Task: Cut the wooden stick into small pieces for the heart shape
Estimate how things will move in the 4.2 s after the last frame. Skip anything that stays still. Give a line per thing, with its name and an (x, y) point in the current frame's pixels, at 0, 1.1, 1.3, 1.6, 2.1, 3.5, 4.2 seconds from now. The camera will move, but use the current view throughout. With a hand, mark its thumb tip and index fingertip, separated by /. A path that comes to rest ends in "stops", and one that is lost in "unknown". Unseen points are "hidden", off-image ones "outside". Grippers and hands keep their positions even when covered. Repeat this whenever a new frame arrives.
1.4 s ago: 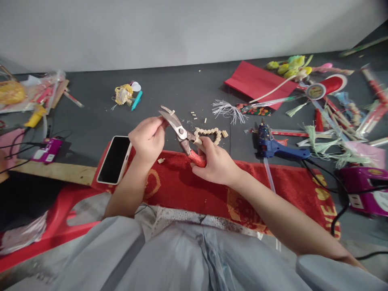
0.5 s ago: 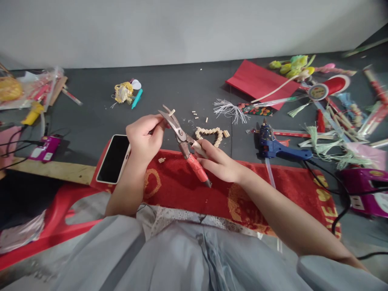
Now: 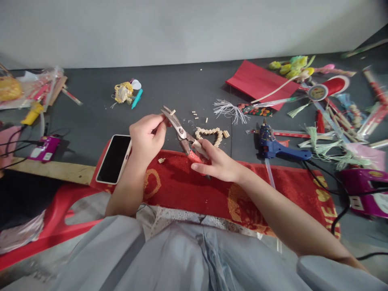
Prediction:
red-handled shears: (186, 141) (189, 139) (195, 135) (196, 134) (199, 138) (197, 136) (190, 140)
thin wooden stick: (166, 119) (166, 118) (171, 108) (172, 106) (177, 108) (170, 110) (161, 113)
left hand: (166, 119)/(170, 128) (170, 120)/(168, 116) (188, 136)/(182, 141) (205, 148)/(204, 137) (209, 154)/(207, 141) (164, 115)/(177, 114) (154, 105)/(170, 109)
right hand: (188, 167)/(200, 155) (188, 159)/(201, 156) (191, 153)/(200, 153) (189, 161)/(189, 144) (190, 167)/(191, 152) (192, 164)/(203, 153) (187, 171)/(196, 158)

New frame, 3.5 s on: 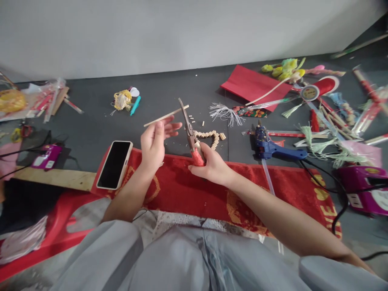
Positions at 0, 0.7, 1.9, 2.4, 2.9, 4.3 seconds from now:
red-handled shears: (193, 140) (187, 144) (190, 147) stops
thin wooden stick: (166, 116) (157, 119) (157, 121) (153, 125) (152, 126) (154, 128)
left hand: (160, 122)/(172, 119) (150, 112)/(166, 116) (150, 114)/(165, 119) (151, 119)/(166, 121) (152, 119)/(169, 129) (156, 120)/(167, 123)
right hand: (189, 167)/(200, 156) (185, 174)/(193, 161) (187, 182)/(190, 167) (192, 186)/(195, 170) (188, 182)/(193, 170) (191, 178)/(198, 167)

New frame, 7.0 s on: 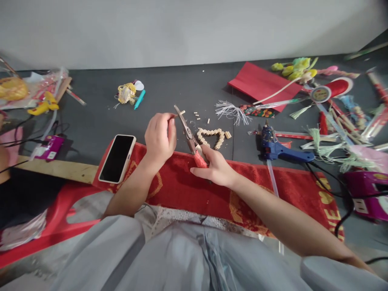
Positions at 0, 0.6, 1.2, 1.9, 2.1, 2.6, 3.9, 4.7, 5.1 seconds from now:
thin wooden stick: (172, 117) (173, 119) (175, 118) (174, 118) (174, 118) (171, 117) (171, 120) (152, 113) (165, 126)
left hand: (172, 122)/(175, 119) (173, 119)/(174, 122) (177, 119)/(176, 124) (174, 118)/(177, 123) (173, 118)/(177, 121) (174, 117)/(175, 130) (175, 117)/(175, 128) (161, 112)/(159, 118) (174, 130)/(172, 129)
right hand: (190, 169)/(205, 160) (192, 173)/(199, 162) (195, 166)/(194, 159) (190, 166)/(195, 159) (186, 169)/(198, 161) (191, 171)/(205, 156) (199, 165)/(201, 163) (195, 166)/(205, 159) (205, 166)/(207, 156)

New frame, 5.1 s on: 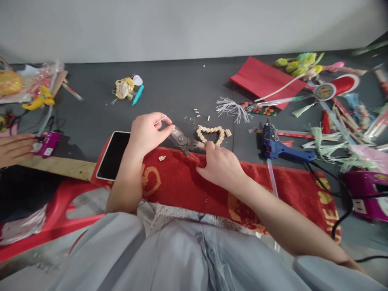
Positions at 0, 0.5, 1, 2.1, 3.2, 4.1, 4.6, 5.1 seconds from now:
red-handled shears: (189, 146) (190, 142) (189, 141) (201, 129) (192, 143) (190, 145) (194, 144) (192, 141)
thin wooden stick: (164, 123) (166, 121) (137, 114) (173, 134) (167, 142) (165, 140) (160, 134) (155, 126)
left hand: (173, 127)/(170, 126) (173, 121)/(172, 122) (157, 101)/(156, 107) (197, 140)/(193, 142) (163, 106)/(165, 111) (172, 113)/(170, 116) (171, 114)/(171, 116) (171, 114)/(172, 118)
right hand: (204, 164)/(206, 154) (205, 162)/(206, 150) (202, 161)/(205, 150) (205, 141)/(207, 146) (196, 161)/(198, 156) (198, 169)/(198, 158) (202, 165)/(197, 162) (196, 160)/(198, 161)

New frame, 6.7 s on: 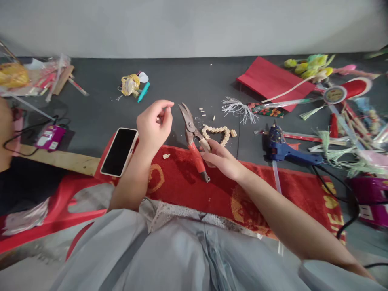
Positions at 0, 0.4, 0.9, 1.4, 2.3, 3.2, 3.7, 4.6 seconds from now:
red-handled shears: (194, 139) (191, 140) (194, 140) (207, 133) (203, 137) (197, 140) stops
thin wooden stick: (160, 118) hidden hidden hidden (173, 130) (171, 111) (174, 111) (176, 114)
left hand: (169, 108)/(173, 106) (170, 121)/(184, 118) (165, 109)/(166, 103) (169, 123)/(172, 112) (177, 121)/(181, 106) (176, 108)/(180, 108) (177, 111)/(180, 116) (181, 112)/(187, 113)
right hand: (199, 154)/(206, 152) (195, 157)/(209, 153) (197, 152)/(206, 153) (218, 132)/(207, 146) (207, 146)/(212, 149) (205, 155)/(207, 154) (200, 156)/(203, 154) (205, 148)/(208, 156)

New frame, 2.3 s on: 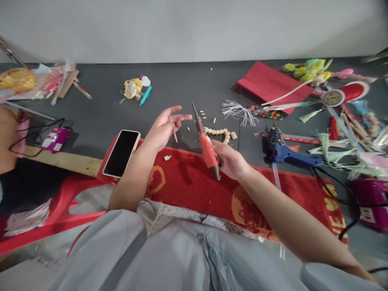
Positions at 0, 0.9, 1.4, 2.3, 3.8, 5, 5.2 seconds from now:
red-handled shears: (204, 139) (198, 142) (195, 143) (196, 143) (197, 144) (206, 138) (205, 139)
thin wooden stick: (174, 132) (172, 114) (175, 114) (177, 117) (176, 119) (187, 105) (185, 107)
left hand: (178, 124)/(182, 109) (177, 110)/(181, 110) (178, 113)/(181, 118) (182, 115)/(188, 115) (179, 117)/(185, 123) (204, 134)/(205, 135) (208, 148)/(206, 138)
right hand: (208, 147)/(213, 151) (206, 156)/(207, 156) (201, 158)/(203, 156) (206, 149)/(208, 157) (200, 165)/(207, 160) (204, 155)/(206, 153) (201, 158)/(202, 152)

